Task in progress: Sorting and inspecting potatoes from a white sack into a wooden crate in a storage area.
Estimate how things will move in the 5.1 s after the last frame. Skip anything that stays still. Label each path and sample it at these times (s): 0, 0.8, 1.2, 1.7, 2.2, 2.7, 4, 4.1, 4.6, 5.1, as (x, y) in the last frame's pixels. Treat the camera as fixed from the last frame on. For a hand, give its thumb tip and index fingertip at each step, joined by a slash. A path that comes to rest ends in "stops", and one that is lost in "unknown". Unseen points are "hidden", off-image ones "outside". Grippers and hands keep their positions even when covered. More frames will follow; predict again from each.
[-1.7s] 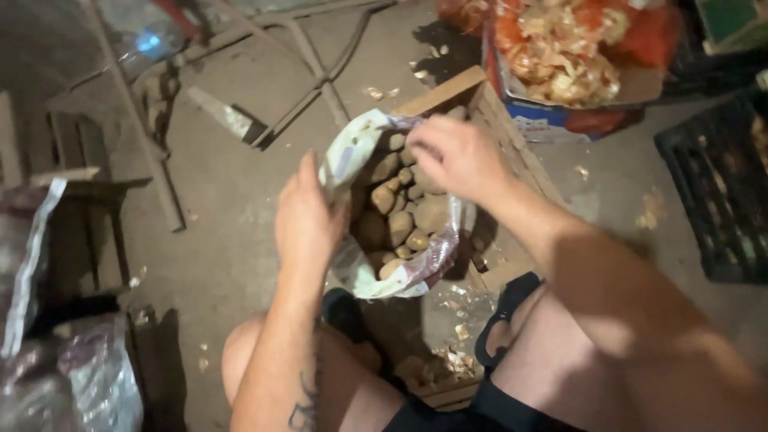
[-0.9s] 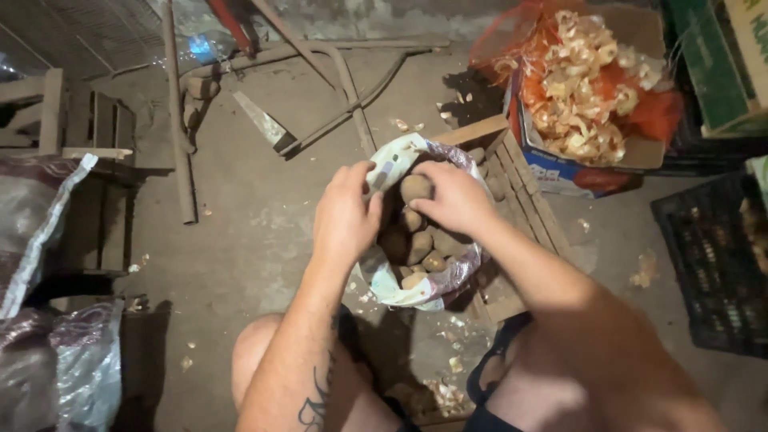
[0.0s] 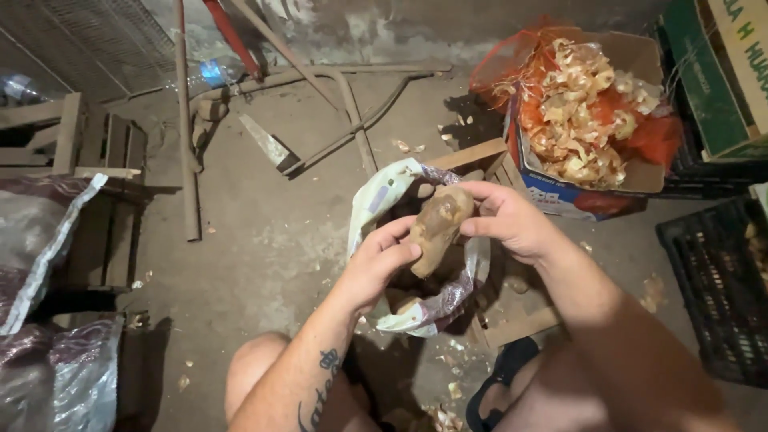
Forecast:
large blotchy potato: (437, 229) (508, 204) hidden hidden hidden hidden hidden hidden hidden hidden
left hand: (420, 244)/(432, 213) (398, 224)/(398, 206) (388, 220)/(390, 205) (397, 225)/(403, 209) (392, 224)/(396, 204) (392, 229)/(395, 208) (439, 258)/(429, 218) (445, 259)/(433, 214) (414, 227)/(432, 239) (427, 238)/(436, 235)
right hand: (456, 223)/(442, 186) (507, 197)/(521, 181) (496, 195)/(500, 183) (453, 217)/(465, 163) (462, 203)/(443, 184) (463, 206)/(451, 183) (445, 249)/(429, 213) (445, 246)/(431, 214) (432, 262)/(421, 203) (440, 263)/(428, 216)

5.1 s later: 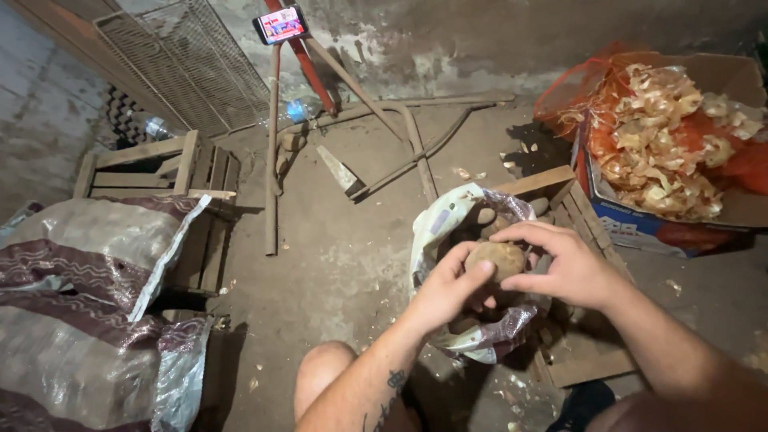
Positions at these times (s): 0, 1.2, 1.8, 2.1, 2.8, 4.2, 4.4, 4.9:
left hand: (487, 258)/(497, 256) (487, 265)/(488, 248) (474, 276)/(479, 264) (479, 298)/(479, 290) (487, 273)/(487, 253) (462, 342)/(451, 340) (470, 346)/(453, 335) (484, 312)/(472, 303)
right hand: (500, 284)/(488, 238) (586, 243)/(587, 231) (504, 260)/(496, 248) (513, 245)/(512, 238) (495, 283)/(495, 248) (547, 240)/(541, 220) (497, 293)/(482, 284) (521, 296)/(514, 275)

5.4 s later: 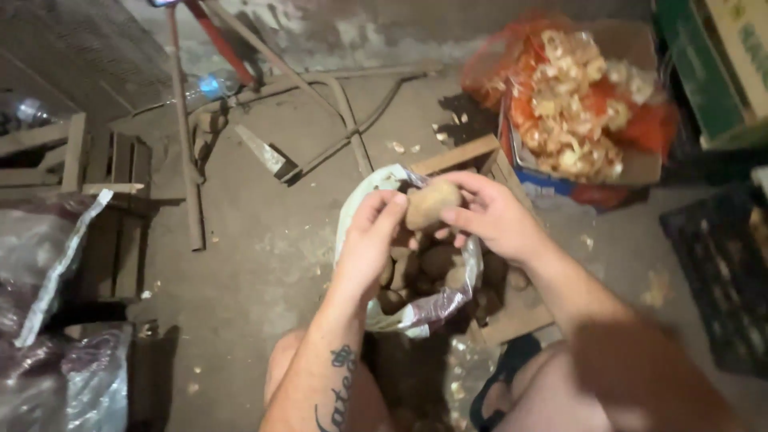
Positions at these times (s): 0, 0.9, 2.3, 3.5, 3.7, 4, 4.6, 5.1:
oval tan potato: (432, 205) (406, 209) (427, 261) (421, 274) (443, 292) (456, 293) (444, 296) (447, 299)
left hand: (400, 201)/(411, 200) (398, 231)/(393, 194) (399, 253)/(430, 258) (393, 274)/(406, 253) (415, 291)/(428, 287) (454, 316)/(432, 278) (438, 312)/(425, 286) (417, 297)/(449, 293)
right hand: (444, 206)/(430, 179) (437, 198)/(433, 183) (446, 293)/(397, 227) (426, 316)/(402, 259) (453, 322)/(418, 265) (454, 310)/(438, 276) (458, 318)/(430, 288) (464, 325)/(424, 269)

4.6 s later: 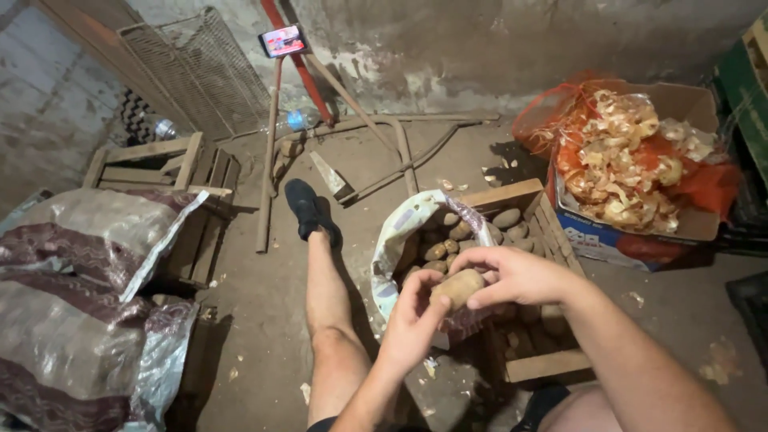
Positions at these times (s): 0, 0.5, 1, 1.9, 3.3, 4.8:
left hand: (449, 301)/(443, 281) (433, 286)/(463, 292) (455, 295)/(464, 284) (392, 251)/(385, 230) (481, 290)/(465, 257) (432, 248)/(423, 254)
right hand: (466, 309)/(447, 284) (469, 311)/(441, 263) (469, 296)/(454, 269) (510, 251)/(509, 229) (465, 295)/(448, 262) (499, 276)/(501, 249)

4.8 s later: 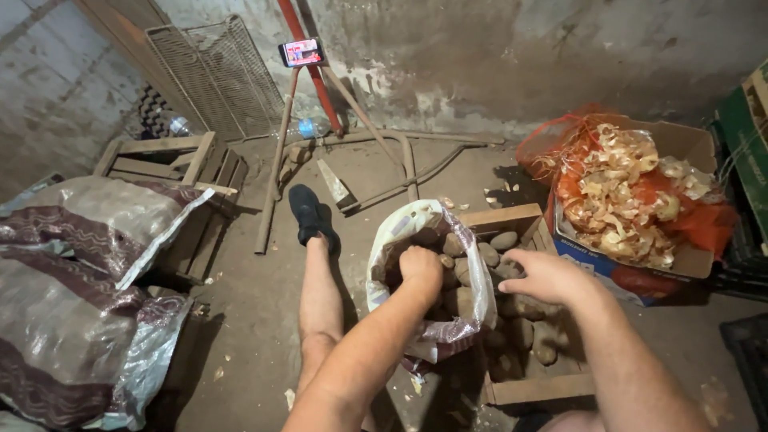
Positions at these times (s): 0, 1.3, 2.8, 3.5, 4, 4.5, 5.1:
large long potato with yellow patches: hidden hidden (469, 263) (473, 260) (462, 266) (482, 267) (536, 310)
left hand: (436, 259)/(426, 264) (428, 247)/(421, 246) (452, 273)/(451, 271) (436, 270)/(436, 271) (452, 296)/(442, 262) (442, 296)/(443, 283) (463, 359)/(457, 342)
right hand: (502, 289)/(505, 264) (497, 289)/(500, 259) (471, 277)/(470, 237) (484, 256)/(486, 242) (518, 226)/(498, 252) (490, 261)/(490, 224) (537, 291)/(540, 274)

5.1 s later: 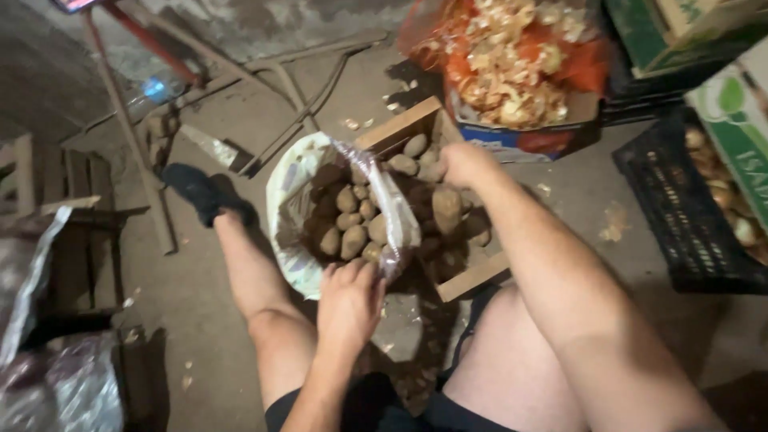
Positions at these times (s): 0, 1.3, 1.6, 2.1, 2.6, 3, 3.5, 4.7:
elongated tan potato: hidden hidden (330, 236) (324, 239) (333, 236) (371, 149) hidden hidden
left hand: (386, 285)/(377, 271) (341, 214)/(338, 206) (332, 256)/(317, 208) (330, 262)/(318, 228) (310, 251)/(328, 230) (268, 250)/(272, 236) (335, 224)/(336, 214) (363, 236)/(339, 201)
right hand: (441, 190)/(441, 171) (380, 189)/(368, 169) (351, 250)/(313, 207) (340, 249)/(316, 213) (345, 245)/(318, 208) (385, 164)/(377, 128) (404, 167)/(399, 144) (389, 187)/(382, 158)

